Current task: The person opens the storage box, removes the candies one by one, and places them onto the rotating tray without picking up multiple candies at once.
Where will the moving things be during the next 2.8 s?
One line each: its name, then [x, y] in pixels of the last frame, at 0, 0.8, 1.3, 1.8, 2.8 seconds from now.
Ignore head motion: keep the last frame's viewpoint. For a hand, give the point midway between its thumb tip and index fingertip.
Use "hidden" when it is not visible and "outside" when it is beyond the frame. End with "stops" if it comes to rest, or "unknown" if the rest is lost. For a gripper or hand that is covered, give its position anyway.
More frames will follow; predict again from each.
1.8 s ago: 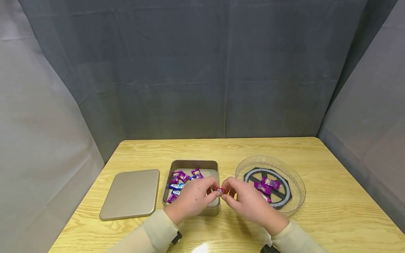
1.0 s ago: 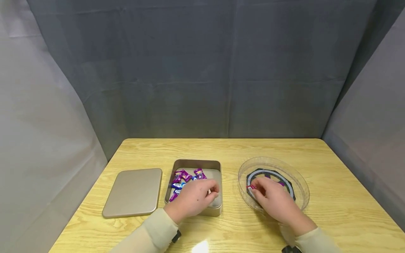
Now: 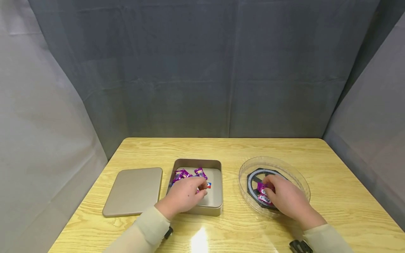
magenta wrapped candy with white label: hidden [194, 196] [196, 192] [200, 186] hidden
left hand: [212, 189] [202, 190] [202, 189] [205, 185] unknown
right hand: [268, 185] [254, 183] [253, 185] [250, 187] unknown

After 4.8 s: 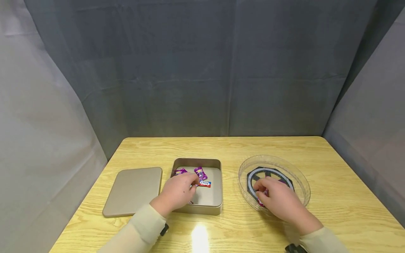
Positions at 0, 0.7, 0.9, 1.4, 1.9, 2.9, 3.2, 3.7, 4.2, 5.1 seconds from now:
light blue wrapped candy: hidden hidden hidden [195, 185] [206, 187] [228, 196] [234, 197] [252, 191] [254, 198] hidden
left hand: [203, 184] [198, 185] [197, 185] [201, 184] [211, 184] [232, 193] [231, 193] [226, 193] [224, 192] [199, 186]
right hand: [259, 190] [255, 189] [255, 188] [254, 189] [242, 188] [233, 196] [239, 196] [257, 190] [258, 191] [241, 188]

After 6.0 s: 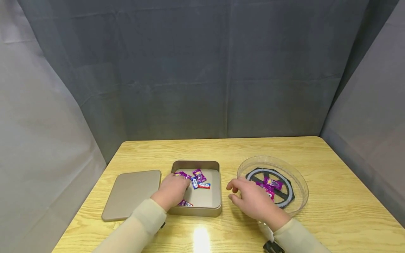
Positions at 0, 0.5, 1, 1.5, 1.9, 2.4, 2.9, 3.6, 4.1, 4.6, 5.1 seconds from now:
dark blue wrapped candy: hidden hidden [199, 186] [219, 193] [223, 194] [249, 175] [261, 180] hidden hidden hidden hidden
blue and white wrapped candy: [194, 183] [194, 183] [194, 183] [194, 183] [194, 183] [194, 183] [194, 183] [194, 183] [194, 183] [192, 191] [191, 199]
left hand: [193, 187] [194, 185] [206, 184] [221, 190] [226, 191] [221, 187] [216, 187] [198, 183] [200, 186] [201, 188] [196, 194]
right hand: [233, 192] [233, 192] [229, 191] [225, 193] [228, 193] [253, 175] [265, 177] [256, 175] [250, 177] [246, 180] [242, 182]

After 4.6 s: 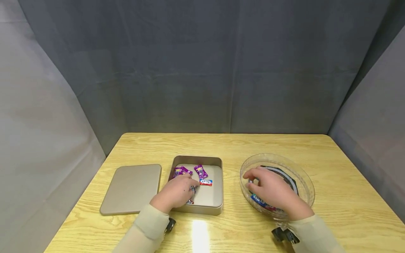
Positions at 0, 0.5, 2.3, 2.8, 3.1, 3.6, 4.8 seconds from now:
blue and white wrapped candy: [193, 190] [192, 198] [225, 191] [262, 176] [271, 185] hidden hidden
red, white and blue wrapped candy: [206, 182] [206, 182] [206, 182] [206, 182] [206, 182] [206, 182] [199, 193]
left hand: [202, 186] [196, 192] [228, 188] [226, 188] [224, 187] [213, 181] [203, 192]
right hand: [249, 179] [245, 182] [230, 188] [265, 176] [275, 182] [269, 181] [257, 182]

